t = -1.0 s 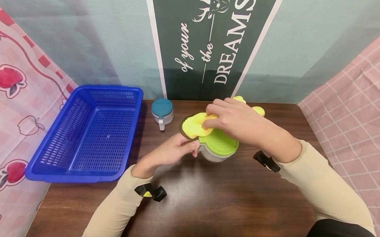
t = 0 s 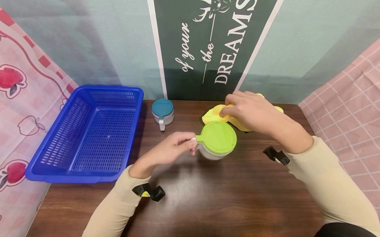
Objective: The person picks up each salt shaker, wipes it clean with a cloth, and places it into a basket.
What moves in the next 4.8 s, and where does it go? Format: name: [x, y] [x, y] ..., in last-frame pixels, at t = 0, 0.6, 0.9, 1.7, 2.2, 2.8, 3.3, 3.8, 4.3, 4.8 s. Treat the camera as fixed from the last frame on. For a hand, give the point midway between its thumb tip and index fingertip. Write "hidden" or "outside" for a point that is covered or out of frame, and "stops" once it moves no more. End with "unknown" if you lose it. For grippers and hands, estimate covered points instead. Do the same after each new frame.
salt shaker with green lid: [217, 140] [215, 139] [215, 139] [220, 143] [220, 144] [220, 147] [220, 148] [220, 149] [220, 149] [219, 146]
yellow cloth: [221, 115] [232, 118] [233, 117] [217, 118] [207, 120] [199, 125] [199, 126] [199, 127] [199, 128] [205, 124]
right hand: [233, 117] [245, 118] [246, 117] [228, 118] [216, 120] [207, 127] [209, 128] [209, 131] [209, 135] [215, 126]

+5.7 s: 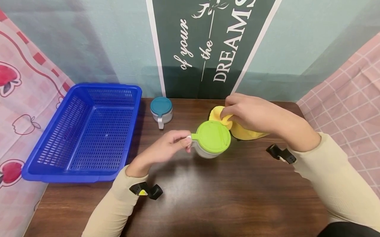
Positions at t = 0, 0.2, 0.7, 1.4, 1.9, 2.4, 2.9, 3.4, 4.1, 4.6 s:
salt shaker with green lid: [212, 139] [213, 138] [209, 133] [215, 137] [219, 140] [218, 141] [218, 144] [217, 145] [213, 138] [209, 135]
yellow cloth: [230, 122] [235, 125] [244, 132] [233, 122] [220, 117] [203, 118] [196, 122] [197, 123] [214, 115] [225, 117]
right hand: [234, 120] [236, 121] [242, 128] [232, 117] [224, 116] [213, 119] [206, 127] [210, 126] [222, 118] [230, 116]

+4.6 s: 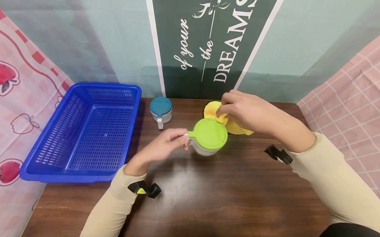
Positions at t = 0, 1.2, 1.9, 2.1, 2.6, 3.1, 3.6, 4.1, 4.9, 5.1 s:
yellow cloth: [224, 118] [233, 124] [233, 124] [223, 122] [214, 125] [210, 126] [212, 127] [223, 119] [232, 114] [230, 114]
right hand: [230, 118] [238, 120] [235, 117] [225, 119] [211, 130] [207, 127] [211, 131] [221, 120] [229, 110] [228, 111]

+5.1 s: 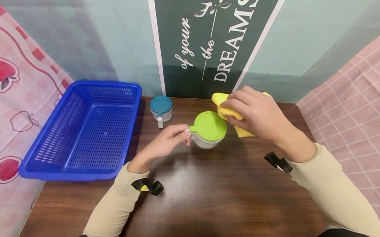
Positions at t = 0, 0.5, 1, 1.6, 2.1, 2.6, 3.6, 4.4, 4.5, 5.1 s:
salt shaker with green lid: [209, 130] [206, 134] [204, 141] [207, 135] [210, 132] [210, 132] [208, 138] [207, 140] [207, 139] [211, 133]
yellow cloth: [231, 114] [217, 124] [209, 132] [215, 126] [225, 119] [237, 115] [215, 128] [211, 131] [213, 129] [223, 119]
right hand: [229, 111] [216, 125] [208, 138] [216, 128] [225, 119] [235, 111] [218, 130] [212, 134] [214, 130] [222, 118]

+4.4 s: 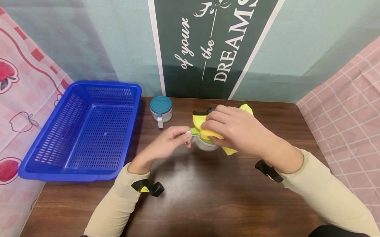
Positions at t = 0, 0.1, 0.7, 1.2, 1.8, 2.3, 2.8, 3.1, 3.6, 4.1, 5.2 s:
salt shaker with green lid: [207, 141] [207, 139] [211, 133] [211, 132] [208, 132] [205, 130] [203, 130] [202, 130] [201, 129] [199, 130] [162, 134]
yellow cloth: [211, 131] [213, 130] [223, 120] [242, 115] [257, 122] [281, 128] [286, 138] [279, 144] [276, 148] [272, 148] [272, 149]
left hand: [194, 140] [194, 140] [194, 142] [194, 141] [191, 140] [188, 140] [185, 140] [185, 140] [183, 140] [182, 141] [141, 148]
right hand: [212, 134] [214, 130] [222, 119] [237, 107] [253, 108] [278, 113] [288, 123] [282, 129] [277, 136] [272, 140] [272, 141]

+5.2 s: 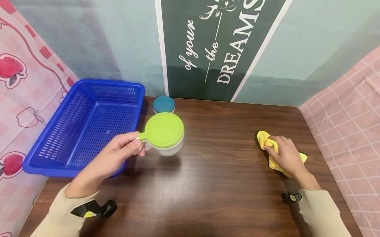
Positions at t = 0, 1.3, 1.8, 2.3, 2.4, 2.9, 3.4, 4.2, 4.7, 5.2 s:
salt shaker with green lid: [164, 134] [121, 100] [115, 91] [115, 90] [115, 90] [118, 96] [121, 100] [125, 103] stops
left hand: [143, 146] [96, 110] [93, 98] [95, 96] [96, 96] [101, 99] [104, 102] [109, 103] [111, 101] [113, 101]

